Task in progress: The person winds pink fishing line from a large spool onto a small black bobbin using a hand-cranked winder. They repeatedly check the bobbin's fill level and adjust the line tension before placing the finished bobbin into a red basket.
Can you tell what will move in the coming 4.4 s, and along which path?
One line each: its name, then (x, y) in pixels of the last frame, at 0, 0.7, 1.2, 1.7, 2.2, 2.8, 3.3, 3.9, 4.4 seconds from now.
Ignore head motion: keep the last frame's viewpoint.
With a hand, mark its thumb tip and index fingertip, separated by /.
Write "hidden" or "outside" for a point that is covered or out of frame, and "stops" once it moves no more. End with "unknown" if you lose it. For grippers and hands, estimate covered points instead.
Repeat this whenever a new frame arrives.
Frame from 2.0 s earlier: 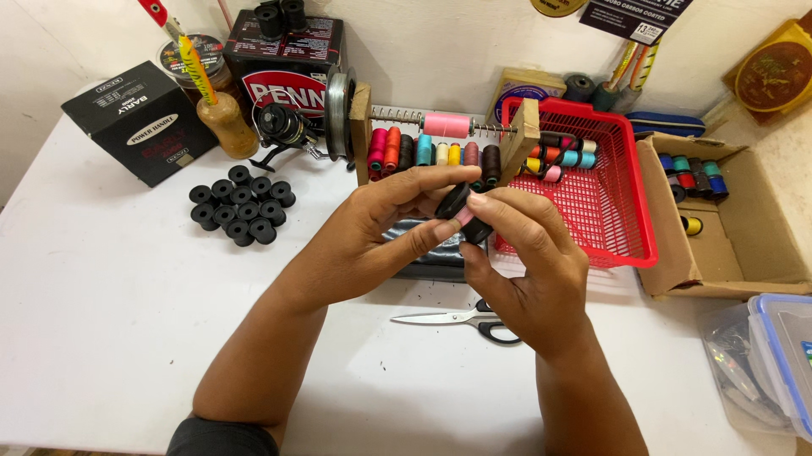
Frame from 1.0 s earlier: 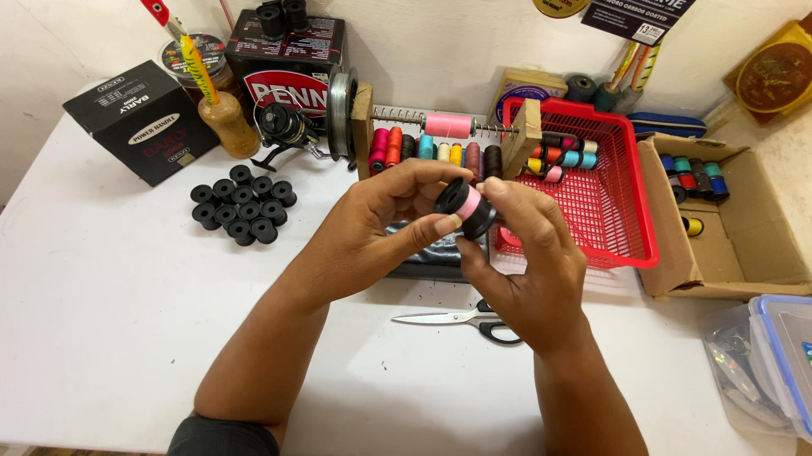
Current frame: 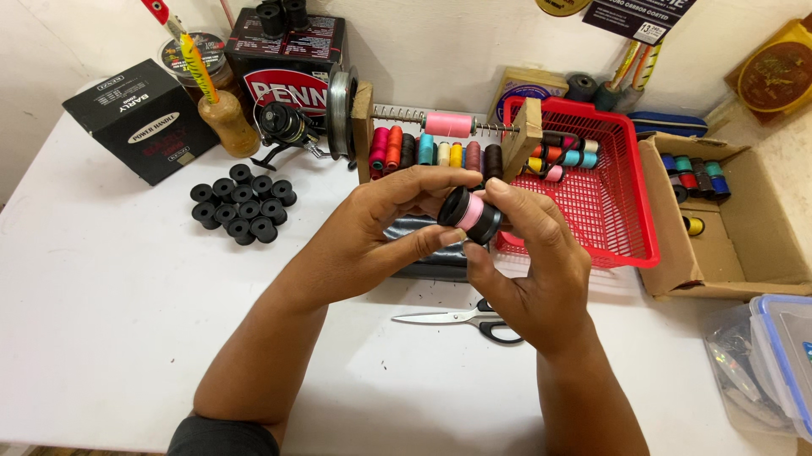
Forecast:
left hand: (456, 235)/(480, 177) (455, 228)/(471, 183) (460, 237)/(474, 176) (461, 232)/(475, 175) (455, 235)/(474, 177) (461, 236)/(473, 168) (457, 238)/(467, 177) (462, 244)/(468, 178) (440, 205)/(460, 188)
right hand: (471, 244)/(498, 192) (468, 233)/(485, 198) (479, 234)/(485, 200) (469, 229)/(479, 197) (470, 238)/(503, 186) (475, 232)/(495, 193) (477, 229)/(491, 196) (477, 231)/(487, 197) (478, 239)/(490, 204)

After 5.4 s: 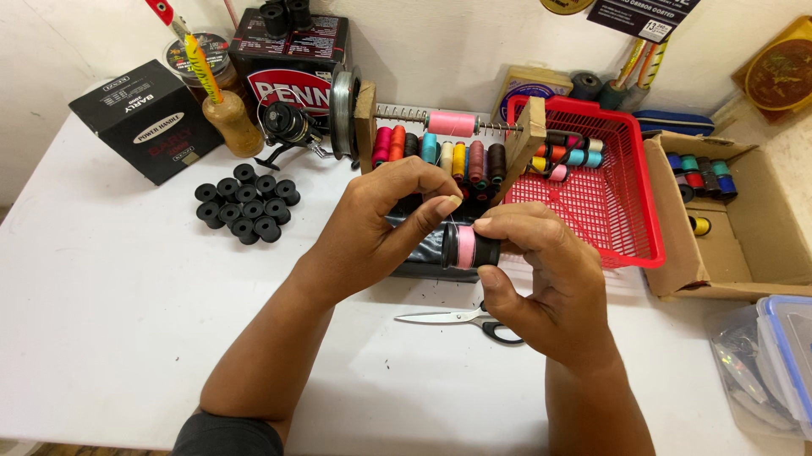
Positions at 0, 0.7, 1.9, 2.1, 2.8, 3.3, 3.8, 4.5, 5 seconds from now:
small black bobbin with pink thread: (469, 247) (570, 195) (461, 215) (447, 239) (504, 330) (650, 254) (589, 182) (458, 250) (456, 286)
left hand: (452, 201)/(452, 203) (472, 224)/(475, 202) (392, 200)/(389, 208) (378, 173)/(378, 177) (434, 204)/(433, 198) (460, 281)/(470, 243) (440, 325)/(445, 299) (401, 227)/(398, 228) (411, 183)/(405, 183)
right hand: (483, 268)/(487, 230) (602, 232)/(607, 175) (471, 233)/(470, 206) (456, 259)/(452, 229) (522, 359)/(525, 312) (690, 299)/(705, 245) (614, 202)/(631, 177) (468, 274)/(465, 246) (467, 313)/(458, 279)

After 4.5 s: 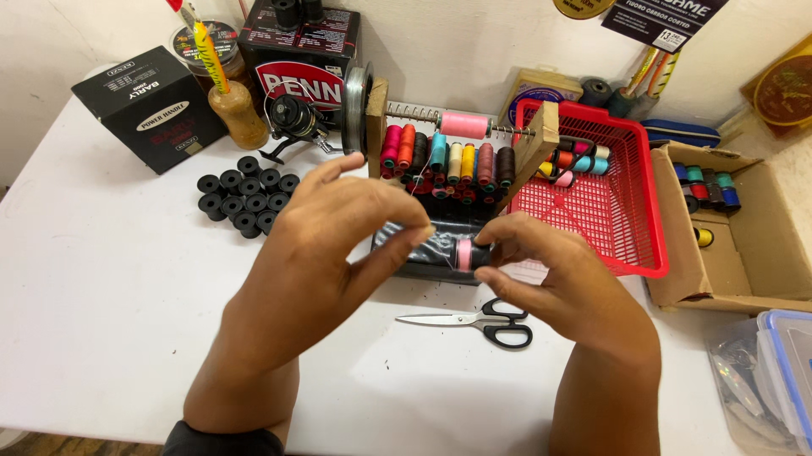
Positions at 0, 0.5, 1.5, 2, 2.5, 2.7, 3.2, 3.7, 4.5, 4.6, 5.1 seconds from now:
small black bobbin with pink thread: (469, 255) (468, 292) (565, 206) (520, 216) (485, 248) (479, 257) (478, 270) (518, 303) (596, 198) (586, 194) (530, 202)
left hand: (420, 231)/(417, 233) (430, 186)/(423, 186) (468, 293)/(455, 286) (453, 264)/(446, 266) (447, 234)/(443, 229) (447, 230)/(443, 224) (439, 207)/(435, 203) (459, 226)/(459, 221) (465, 309)/(467, 276) (464, 318)/(466, 288) (442, 296)/(437, 288)
right hand: (478, 279)/(477, 251) (477, 319)/(470, 284) (584, 229)/(603, 202) (537, 229)/(539, 202) (498, 273)/(494, 238) (491, 281)/(485, 249) (495, 297)/(485, 269) (536, 334)/(551, 307) (623, 222)/(642, 195) (608, 213)/(622, 189) (550, 212)/(554, 191)

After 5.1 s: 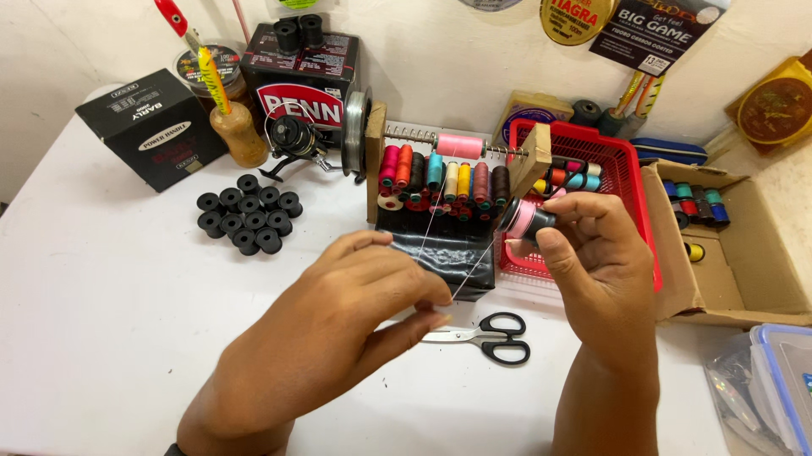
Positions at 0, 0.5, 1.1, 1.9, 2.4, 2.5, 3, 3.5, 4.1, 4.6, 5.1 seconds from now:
small black bobbin with pink thread: (527, 222) (477, 259) (477, 284) (555, 314) (622, 236) (618, 222) (568, 202) (485, 239) (464, 284) (478, 303) (565, 320)
left hand: (444, 316)/(438, 308) (424, 236)/(427, 242) (437, 217)/(434, 215) (469, 269)/(447, 265) (469, 312)/(470, 255) (467, 319)/(467, 268) (465, 345)/(459, 319) (433, 275)/(425, 274) (419, 209)/(415, 209) (424, 202)/(419, 200) (474, 267)/(468, 263)
right hand: (546, 232)/(550, 211) (492, 282)/(489, 257) (493, 308)/(487, 287) (588, 344)/(602, 314) (626, 260)/(669, 237) (630, 251)/(663, 224) (581, 219)/(599, 198) (494, 260)/(498, 231) (478, 304)/(470, 280) (494, 326)/(488, 298) (593, 356)/(611, 315)

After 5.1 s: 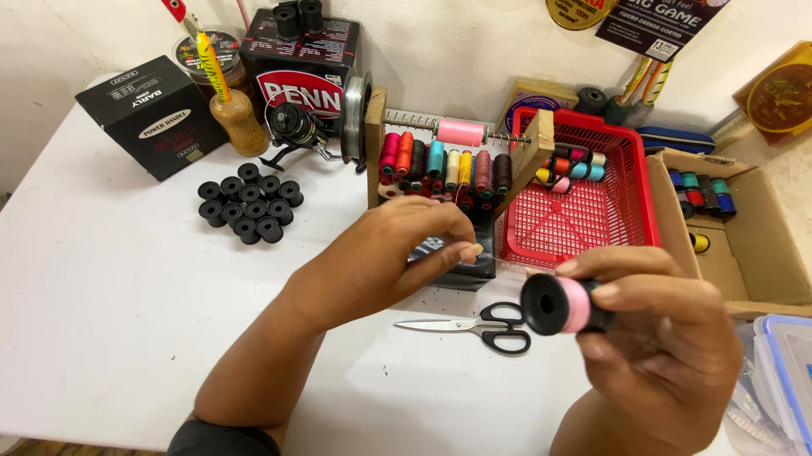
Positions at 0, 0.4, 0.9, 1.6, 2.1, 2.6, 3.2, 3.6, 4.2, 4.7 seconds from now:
small black bobbin with pink thread: (565, 305) (617, 266) (582, 199) (486, 241) (468, 275) (475, 293) (557, 290) (620, 247) (547, 201) (487, 237)
left hand: (473, 252)/(468, 249) (472, 293)/(488, 224) (460, 335)/(462, 292) (419, 259)/(416, 259) (424, 202)/(424, 199) (435, 200)/(434, 197) (464, 240)/(457, 240) (465, 287)/(470, 246) (445, 312)/(437, 299) (423, 245)/(416, 248)
right hand: (592, 341)/(611, 300) (637, 300)/(679, 264) (597, 221)/(619, 198) (496, 263)/(499, 235) (479, 296)/(472, 270) (487, 318)/(480, 288) (583, 329)/(604, 285) (642, 277)/(679, 251) (558, 216)/(576, 195) (498, 255)/(498, 224)

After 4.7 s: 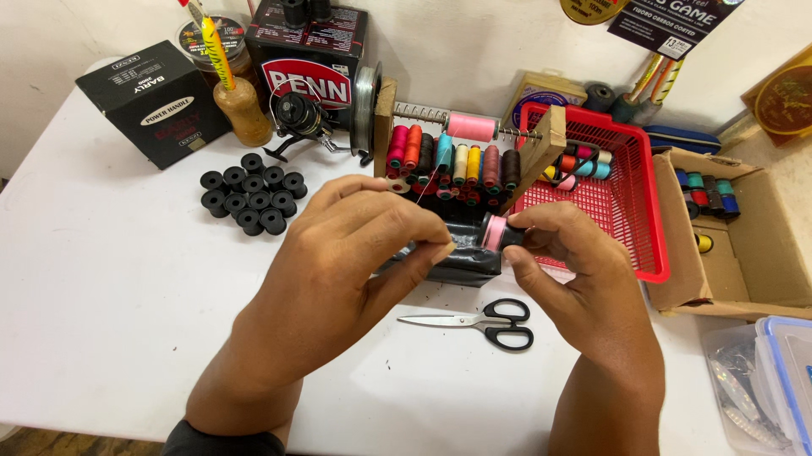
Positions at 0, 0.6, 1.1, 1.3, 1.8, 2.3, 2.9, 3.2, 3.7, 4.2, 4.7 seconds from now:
small black bobbin with pink thread: (500, 234) (482, 271) (497, 285) (514, 296) (610, 277) (614, 219) (542, 219) (505, 245) (497, 277) (509, 304) (613, 279)
left hand: (442, 242)/(435, 245) (443, 205)/(437, 206) (455, 200)/(450, 202) (471, 214)/(466, 210) (497, 271)/(487, 263) (485, 334)/(484, 292) (481, 329)/(479, 307) (461, 264)/(455, 264) (452, 221)/(448, 223) (464, 209)/(463, 207) (498, 248)/(491, 246)
right hand: (511, 253)/(511, 222) (495, 293)/(490, 265) (513, 311)/(513, 282) (530, 326)/(536, 295) (622, 312)/(672, 283) (614, 242)/(664, 222) (550, 241)/(569, 213) (510, 273)/(519, 239) (515, 300)/(508, 279) (532, 331)/(523, 306) (649, 317)/(673, 282)

